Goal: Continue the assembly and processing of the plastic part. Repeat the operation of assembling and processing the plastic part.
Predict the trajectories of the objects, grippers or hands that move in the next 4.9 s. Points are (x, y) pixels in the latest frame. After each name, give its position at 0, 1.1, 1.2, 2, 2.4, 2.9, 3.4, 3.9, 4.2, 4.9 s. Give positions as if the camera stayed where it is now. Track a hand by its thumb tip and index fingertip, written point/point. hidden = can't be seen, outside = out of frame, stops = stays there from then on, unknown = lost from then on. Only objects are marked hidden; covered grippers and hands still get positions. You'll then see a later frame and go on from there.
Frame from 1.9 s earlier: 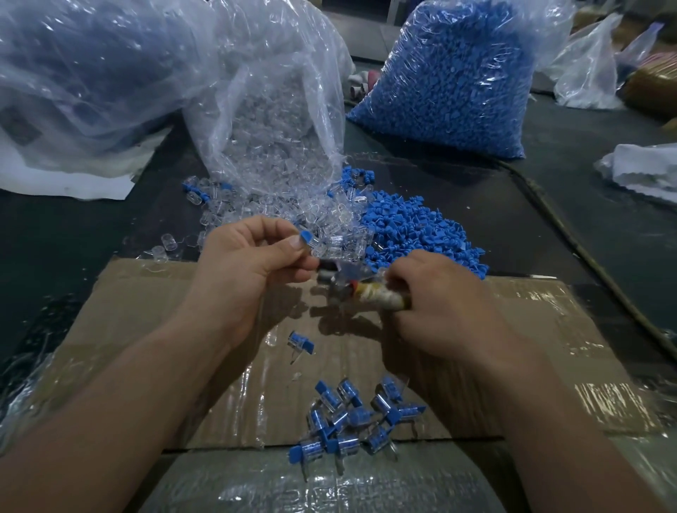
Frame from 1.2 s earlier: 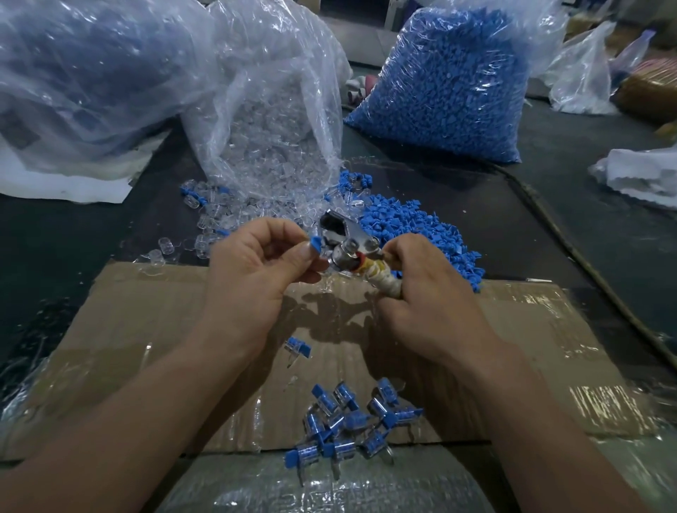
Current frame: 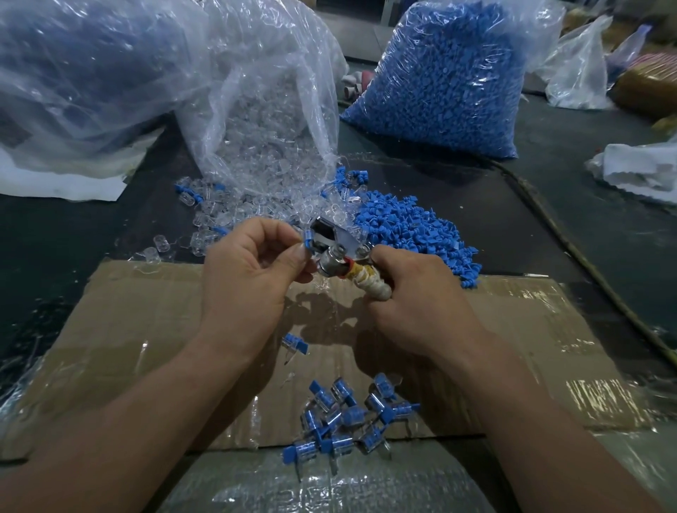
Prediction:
metal pliers with tape-wrapped handle: (365, 276) (367, 301) (366, 305) (358, 318) stops
left hand: (307, 249)/(312, 244) (320, 294)/(332, 294) (296, 249)/(301, 245) (302, 247)/(299, 245) (282, 241)/(301, 230) (300, 253)/(311, 236) (317, 258)/(313, 255) (340, 270)/(335, 265) (340, 277)/(341, 247) (328, 270)/(335, 261)
right hand: (355, 291)/(362, 284) (338, 332)/(359, 283) (337, 338)/(356, 280) (401, 241)/(407, 256) (387, 267)/(382, 248) (392, 251)/(387, 246) (369, 251)/(368, 246) (342, 266)/(338, 263) (337, 266)/(340, 254) (337, 269)/(337, 230)

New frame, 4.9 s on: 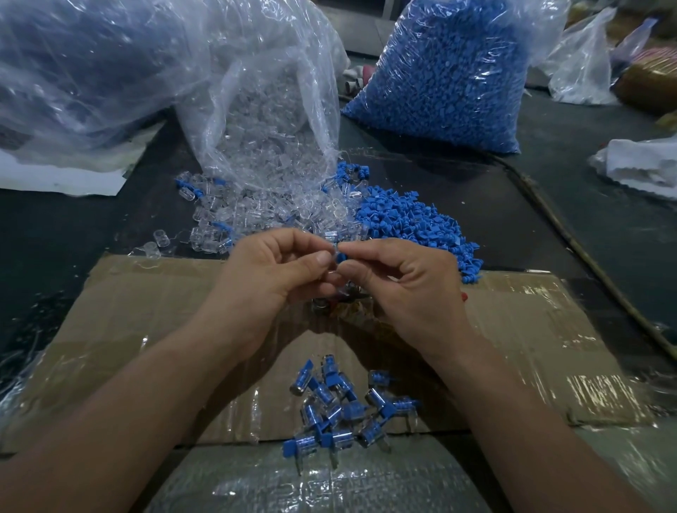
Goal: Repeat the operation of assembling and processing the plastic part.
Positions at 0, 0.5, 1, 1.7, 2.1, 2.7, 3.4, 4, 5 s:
metal pliers with tape-wrapped handle: (358, 309) (358, 309) (358, 309) (358, 309) (358, 309) (364, 298) (377, 254) (365, 262) (383, 255)
small blue and clear plastic part: (340, 257) (336, 265) (338, 266) (339, 272) (323, 249) (316, 244) (310, 231) (314, 232) (290, 214)
left hand: (329, 264)/(336, 256) (328, 270)/(336, 264) (336, 277)/(332, 268) (337, 284)/(337, 277) (320, 258)/(317, 251) (312, 255)/(310, 247) (307, 241)/(306, 234) (312, 242)/(311, 232) (286, 223)/(284, 216)
right hand: (337, 263)/(337, 224) (328, 276)/(327, 253) (329, 284)/(325, 247) (334, 280)/(330, 247) (378, 309)/(373, 270) (360, 323)/(365, 291) (376, 279)/(378, 254) (367, 290)/(368, 263) (382, 278)/(375, 241)

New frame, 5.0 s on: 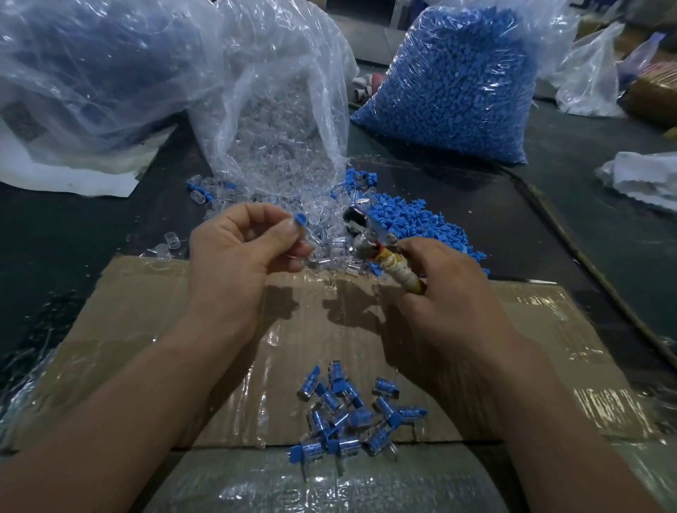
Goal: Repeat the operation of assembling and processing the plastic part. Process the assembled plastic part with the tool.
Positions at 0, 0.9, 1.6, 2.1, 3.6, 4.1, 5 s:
metal pliers with tape-wrapped handle: (394, 263) (371, 309) (376, 316) stops
small blue and clear plastic part: (300, 220) (371, 402) stops
left hand: (298, 229)/(296, 222) (298, 242)/(308, 224) (314, 264)/(323, 242) (311, 258)/(314, 251) (343, 276)/(341, 257) (355, 286)/(353, 261) (347, 289)/(347, 278)
right hand: (390, 286)/(383, 248) (345, 343)/(352, 278) (349, 319)/(359, 285) (386, 265)/(389, 272) (353, 268)/(348, 261) (344, 277)/(354, 266) (353, 282)/(350, 243)

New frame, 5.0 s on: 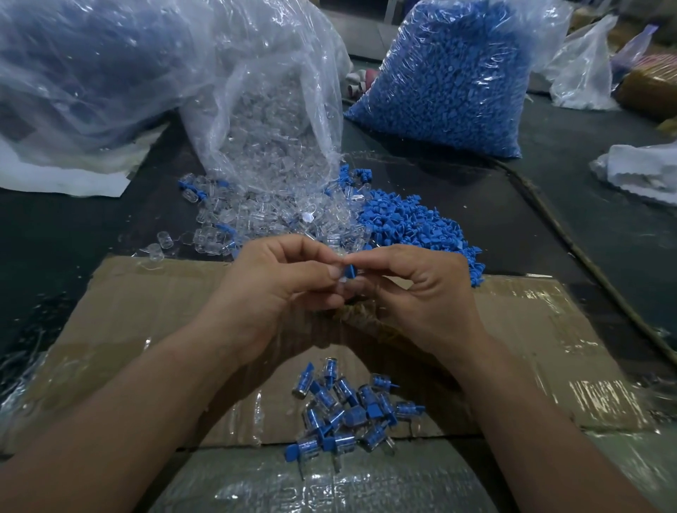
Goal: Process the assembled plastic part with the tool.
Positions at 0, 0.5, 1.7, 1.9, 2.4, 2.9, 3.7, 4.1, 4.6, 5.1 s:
metal pliers with tape-wrapped handle: (366, 315) (366, 315) (371, 315) (371, 305) (396, 253) (375, 265) (371, 273) (384, 268) (376, 292) (372, 308)
small blue and clear plastic part: (348, 272) (348, 270) (328, 253) (321, 248) (316, 241) (317, 235) (316, 238) (302, 226) (371, 372) (363, 391)
left hand: (340, 284)/(341, 273) (338, 283)/(342, 271) (327, 263)/(324, 258) (317, 263)/(318, 254) (314, 252)/(312, 244) (317, 244)/(316, 236) (318, 247)/(321, 244) (300, 235)/(302, 231) (372, 368)/(379, 353) (288, 251)/(287, 214)
right hand: (348, 277)/(344, 238) (348, 273)/(347, 234) (363, 351)/(366, 284) (363, 330)/(373, 298) (401, 275)/(398, 260) (370, 288)/(378, 264) (367, 290)/(378, 286) (382, 287)/(380, 267) (358, 318)/(371, 278) (351, 352)/(362, 281)

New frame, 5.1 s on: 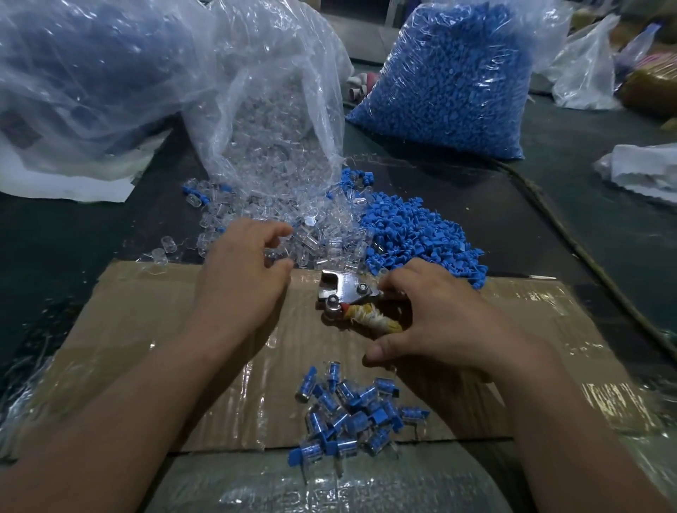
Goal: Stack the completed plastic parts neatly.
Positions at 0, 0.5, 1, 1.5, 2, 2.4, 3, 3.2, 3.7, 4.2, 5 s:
left hand: (291, 255)/(290, 218) (301, 257)/(299, 263) (290, 241)/(291, 253) (308, 257)/(316, 246) (330, 272)/(325, 260) (323, 267)/(321, 260) (333, 269)/(335, 261) (335, 269)/(334, 263) (345, 271)/(348, 265) (344, 275)/(344, 265) (338, 287)/(342, 274)
right hand: (354, 355)/(365, 284) (357, 332)/(366, 288) (373, 323)/(368, 291) (416, 251)/(412, 253) (383, 267)/(389, 261) (384, 267)/(388, 261) (355, 263)/(355, 257) (345, 268)/(346, 265) (340, 268)/(351, 277) (335, 278)/(338, 241) (347, 275)/(348, 235)

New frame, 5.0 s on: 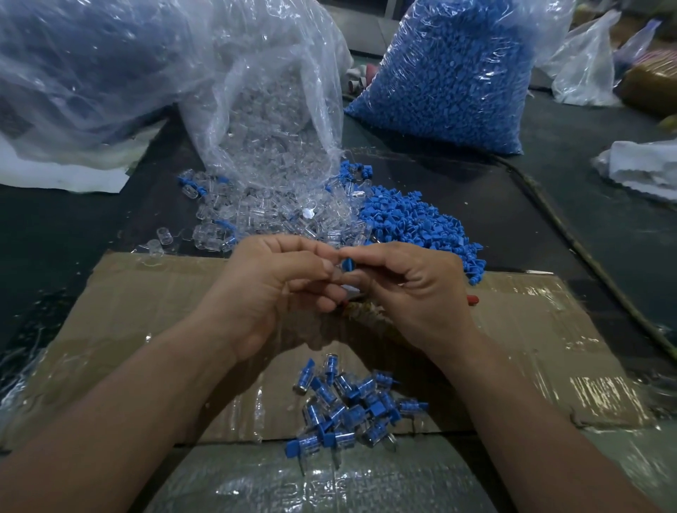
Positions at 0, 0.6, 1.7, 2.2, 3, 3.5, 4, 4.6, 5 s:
metal pliers with tape-wrapped handle: (368, 313) (368, 313) (377, 295) (401, 254) (374, 270) (368, 271) (394, 267) (370, 301) (372, 309)
small blue and clear plastic part: (347, 264) (345, 276) (317, 242) (311, 235) (319, 238) (314, 238) (365, 313) (373, 363) (373, 363)
left hand: (336, 280)/(341, 267) (343, 289)/(343, 281) (314, 255)/(312, 246) (310, 247)/(308, 241) (322, 248)/(320, 243) (314, 247)/(315, 242) (357, 322)/(364, 317) (310, 257)/(318, 252) (290, 249)/(284, 211)
right hand: (346, 267)/(347, 227) (342, 281)/(338, 251) (375, 311)/(381, 294) (402, 276)/(400, 256) (365, 289)/(376, 275) (356, 285)/(368, 276) (382, 288)/(390, 259) (344, 339)/(356, 277) (350, 330)/(354, 277)

